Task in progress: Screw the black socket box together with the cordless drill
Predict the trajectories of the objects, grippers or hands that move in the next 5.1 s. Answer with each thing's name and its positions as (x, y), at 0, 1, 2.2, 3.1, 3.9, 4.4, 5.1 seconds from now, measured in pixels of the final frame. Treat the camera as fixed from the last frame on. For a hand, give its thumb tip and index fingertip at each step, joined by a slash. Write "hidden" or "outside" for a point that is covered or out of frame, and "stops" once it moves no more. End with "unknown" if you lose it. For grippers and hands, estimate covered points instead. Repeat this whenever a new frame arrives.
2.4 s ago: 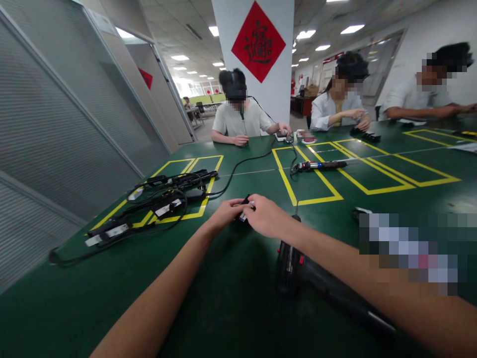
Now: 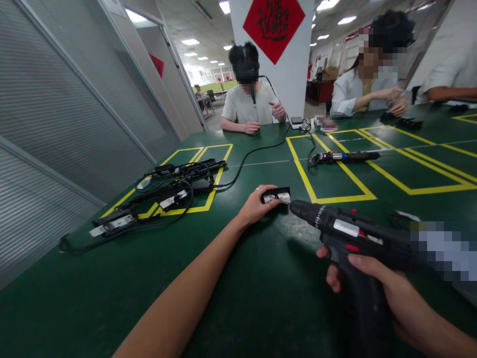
black cordless drill: (358, 249) (372, 242) (365, 246) (362, 246) (351, 248) (339, 244) (347, 242)
right hand: (350, 251)/(327, 252) (361, 249)/(328, 243) (348, 257)/(332, 259) (347, 256)/(333, 250) (331, 255)/(327, 267) (317, 253)/(316, 259) (326, 253)/(317, 256)

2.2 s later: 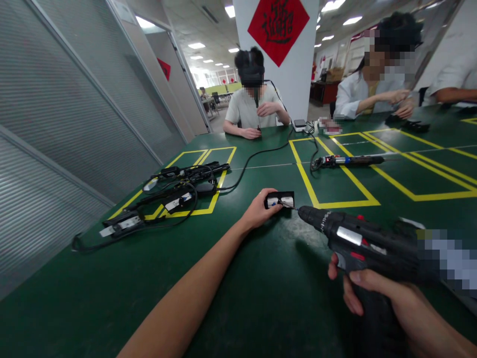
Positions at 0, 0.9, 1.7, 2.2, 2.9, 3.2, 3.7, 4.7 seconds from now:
black cordless drill: (365, 256) (364, 255) (352, 257) (340, 253) (348, 250) (349, 250) (351, 252) (353, 251)
right hand: (349, 266)/(333, 267) (348, 264)/(334, 257) (331, 263)/(328, 275) (318, 260)/(316, 267) (327, 260)/(317, 263) (326, 261)/(320, 269) (330, 260)/(322, 252) (334, 258)/(324, 261)

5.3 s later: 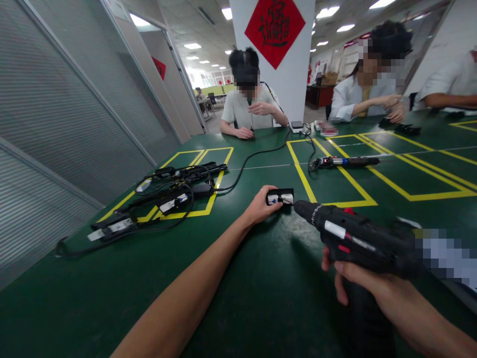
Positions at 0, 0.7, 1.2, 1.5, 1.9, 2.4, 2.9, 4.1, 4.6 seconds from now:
right hand: (334, 256)/(328, 269) (337, 257)/(343, 295) (337, 258)/(335, 282) (335, 258)/(328, 268) (336, 257)/(326, 268) (337, 257)/(325, 266) (336, 256)/(327, 269) (331, 258)/(320, 269) (339, 258)/(336, 282)

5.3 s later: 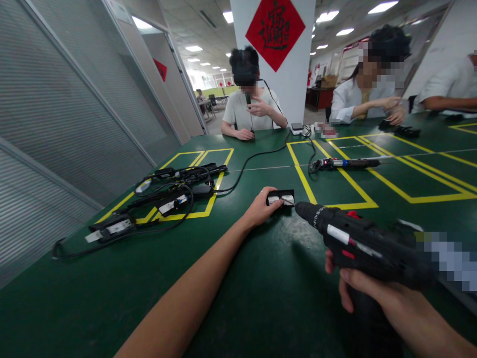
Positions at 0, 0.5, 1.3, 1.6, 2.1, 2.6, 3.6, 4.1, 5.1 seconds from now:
right hand: (341, 263)/(342, 296) (340, 264)/(339, 292) (340, 262)/(349, 305) (338, 260)/(332, 274) (341, 260)/(338, 283) (340, 260)/(332, 273) (340, 263)/(337, 277) (340, 263)/(331, 271) (339, 264)/(328, 262)

